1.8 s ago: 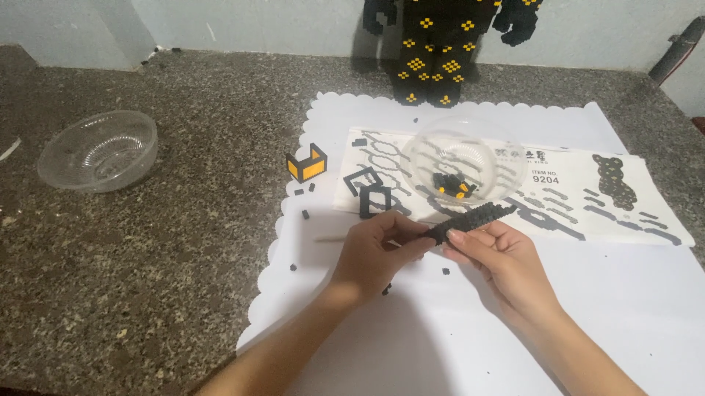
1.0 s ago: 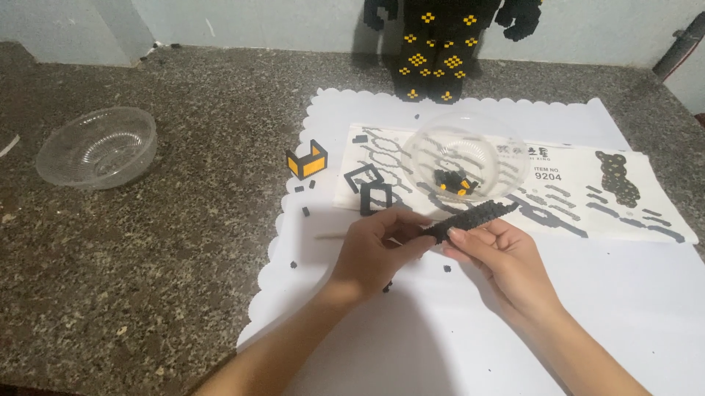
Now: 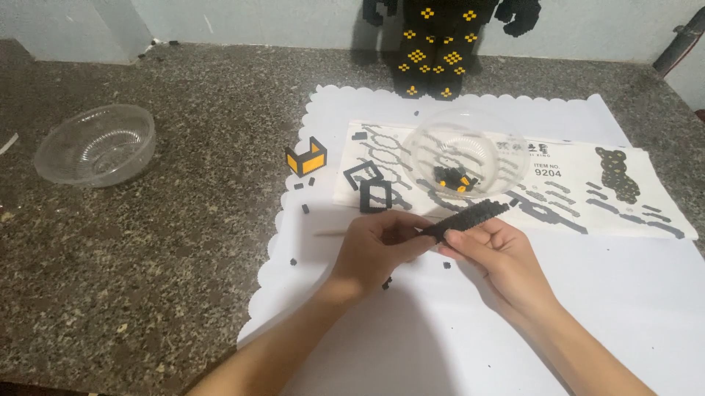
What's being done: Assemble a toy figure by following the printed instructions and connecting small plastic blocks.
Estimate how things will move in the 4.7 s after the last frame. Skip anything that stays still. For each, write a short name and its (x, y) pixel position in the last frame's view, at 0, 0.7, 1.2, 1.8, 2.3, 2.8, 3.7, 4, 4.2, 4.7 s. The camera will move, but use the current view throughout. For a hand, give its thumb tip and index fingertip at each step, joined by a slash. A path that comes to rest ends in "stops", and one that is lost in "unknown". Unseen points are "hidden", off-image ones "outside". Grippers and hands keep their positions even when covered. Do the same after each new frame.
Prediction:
long black block strip: (466, 218) (438, 243) (433, 252) (433, 256) (443, 256) (462, 235) (441, 245) stops
small white plastic hammer: (334, 233) (397, 227) (414, 224) (341, 238) (336, 231) (352, 229) (382, 225) (412, 223) (423, 239) (421, 253)
left hand: (430, 240)/(430, 228) (394, 224)/(395, 220) (403, 226)/(409, 224) (435, 248)/(437, 239) (414, 243)/(412, 237) (441, 268)/(442, 242) (378, 226)/(376, 223) (402, 222)/(403, 223) (417, 240)/(422, 237) (409, 259)/(417, 250)
right hand: (454, 239)/(447, 233) (438, 263)/(453, 208) (441, 247)/(447, 208) (415, 280)/(432, 207) (417, 280)/(432, 209) (452, 236)/(471, 193) (435, 246)/(443, 226) (439, 251)/(439, 229) (440, 245)/(437, 226) (443, 244)/(437, 224)

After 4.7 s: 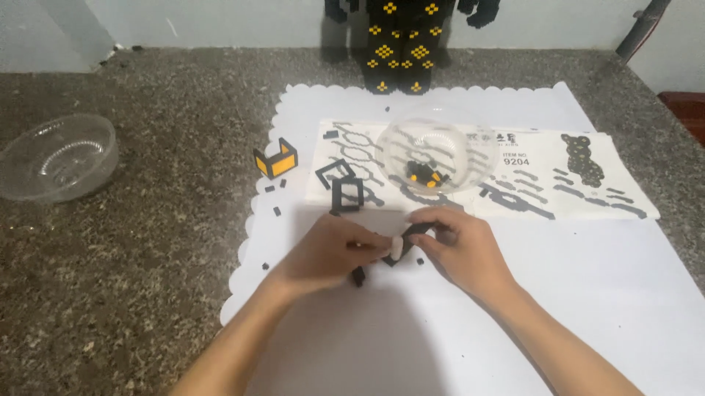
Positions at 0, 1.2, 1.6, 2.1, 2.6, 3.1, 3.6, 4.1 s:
long black block strip: (409, 240) (406, 238) (406, 238) (402, 254) (409, 235) (404, 207) (413, 202) (396, 221)
small white plastic hammer: (393, 247) (392, 245) (389, 252) (356, 223) (363, 234) (370, 247) (378, 261) (378, 261)
left hand: (382, 255)/(389, 245) (380, 249)/(387, 244) (376, 259)/(384, 252) (363, 221)/(364, 216) (376, 213)/(375, 209) (398, 244)/(393, 235) (345, 207)/(346, 200) (344, 213)/(342, 210)
right hand: (414, 237)/(408, 219) (414, 237)/(408, 220) (414, 239)/(409, 219) (396, 265)/(396, 240) (406, 246)/(401, 228) (414, 238)/(413, 215) (424, 226)/(415, 218) (415, 241)/(408, 235)

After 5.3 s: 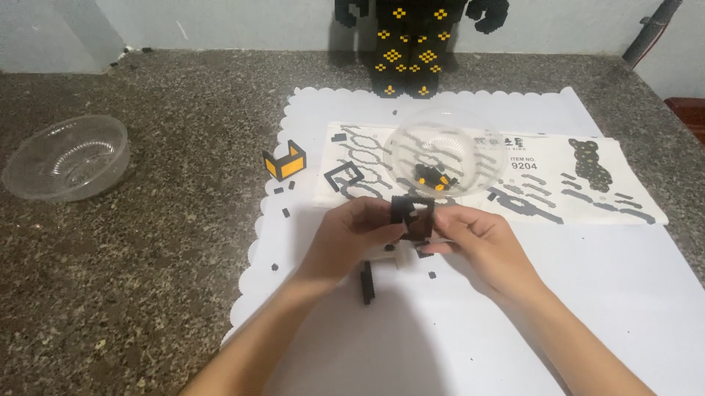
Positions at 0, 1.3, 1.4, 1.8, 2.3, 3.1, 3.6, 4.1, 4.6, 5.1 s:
long black block strip: (422, 249) (422, 249) (422, 249) (422, 249) (422, 249) (422, 249) (422, 249) (415, 230) (414, 226) (414, 223)
black square block frame: (413, 218) (371, 211) (369, 208) stops
short thin black block bar: hidden (426, 211) (426, 210) (412, 226) (400, 223) (417, 225) (439, 222) stops
left hand: (399, 233)/(397, 219) (396, 219)/(385, 201) (374, 219)/(361, 192) (397, 213)/(394, 198) (406, 229)/(405, 218) (414, 235)/(417, 227) (416, 262)/(422, 263) (394, 228)/(398, 224) (385, 231)/(392, 224) (394, 240)/(401, 236)
right hand: (434, 216)/(416, 217) (431, 224)/(422, 208) (428, 225)/(419, 207) (421, 232)/(406, 223) (416, 242)/(405, 228) (426, 229)/(413, 226) (448, 229)/(437, 215) (421, 252)/(418, 228) (424, 242)/(416, 231) (439, 232)/(436, 216)

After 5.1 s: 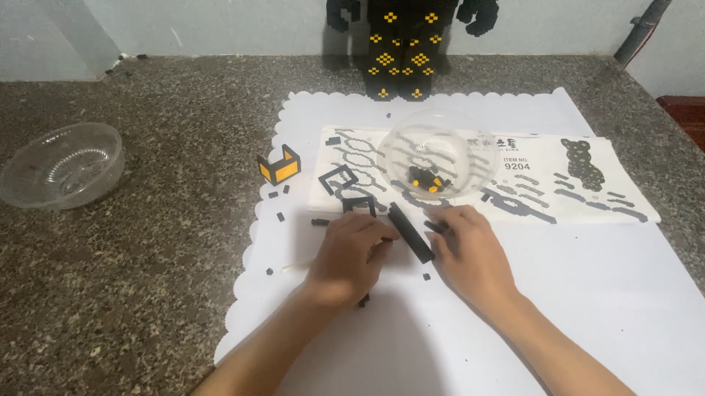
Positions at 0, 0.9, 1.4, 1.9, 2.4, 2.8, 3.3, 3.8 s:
short thin black block bar: (435, 227) (397, 234) (404, 235) (406, 232) hidden hidden hidden hidden
left hand: (389, 242)/(395, 238) (397, 238)/(402, 230) (397, 237)/(400, 234) (395, 234)/(400, 233) (393, 252)/(396, 254) (417, 256)/(421, 254) (400, 255)/(403, 244) (396, 244)/(401, 237)
right hand: (433, 233)/(431, 218) (419, 242)/(412, 214) (414, 247)/(405, 221) (413, 246)/(405, 238) (422, 253)/(415, 238) (432, 242)/(422, 230) (418, 243)/(430, 224) (425, 245)/(425, 229)

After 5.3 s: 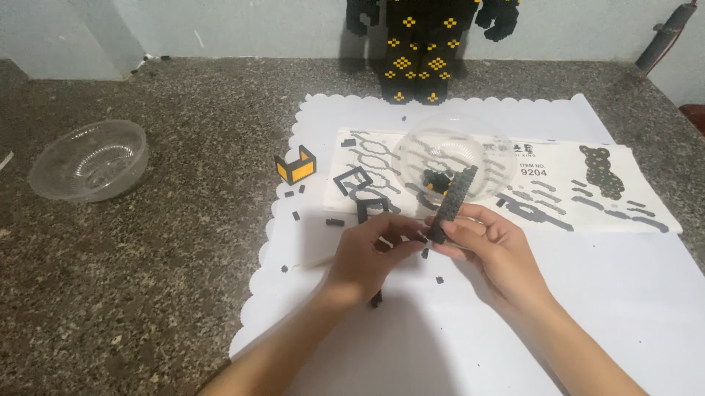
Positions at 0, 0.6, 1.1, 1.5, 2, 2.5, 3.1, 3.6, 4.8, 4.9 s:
long black block strip: (453, 205) (451, 205) (457, 210) (463, 217) (461, 222) stops
left hand: (420, 245)/(420, 231) (419, 244)/(421, 234) (420, 241)/(419, 231) (416, 238)/(415, 228) (412, 234)/(412, 223) stops
right hand: (449, 230)/(443, 216) (449, 232)/(445, 218) (449, 235)/(444, 228) (447, 237)/(444, 233) (444, 239)/(440, 235) (440, 239)/(434, 235) (434, 236)/(459, 268) (434, 237)/(454, 256) (439, 239)/(433, 236) (440, 240)/(434, 237)

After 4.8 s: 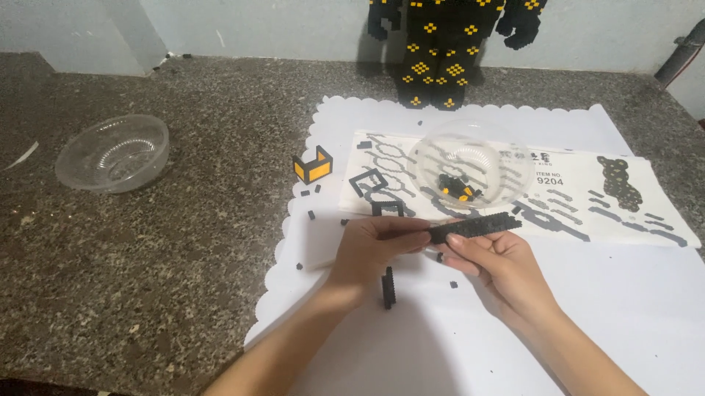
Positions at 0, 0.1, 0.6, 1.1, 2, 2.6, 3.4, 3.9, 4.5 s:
long black block strip: (474, 228) (474, 228) (477, 226) (477, 227) (481, 233) (478, 227) (519, 213) (509, 211) (532, 206)
left hand: (427, 239)/(427, 225) (427, 238)/(427, 225) (427, 239)/(429, 226) (426, 239)/(430, 226) (427, 239)/(427, 230) (429, 242)/(428, 230) (442, 257)/(444, 240) (446, 256)/(446, 250) (439, 256)/(472, 245)
right hand: (454, 243)/(447, 240) (454, 244)/(448, 241) (453, 241)/(462, 265) (455, 242)/(459, 268) (454, 247)/(466, 273) (454, 244)/(452, 265) (487, 223)/(488, 209) (508, 207)/(478, 204) (524, 210)/(504, 199)

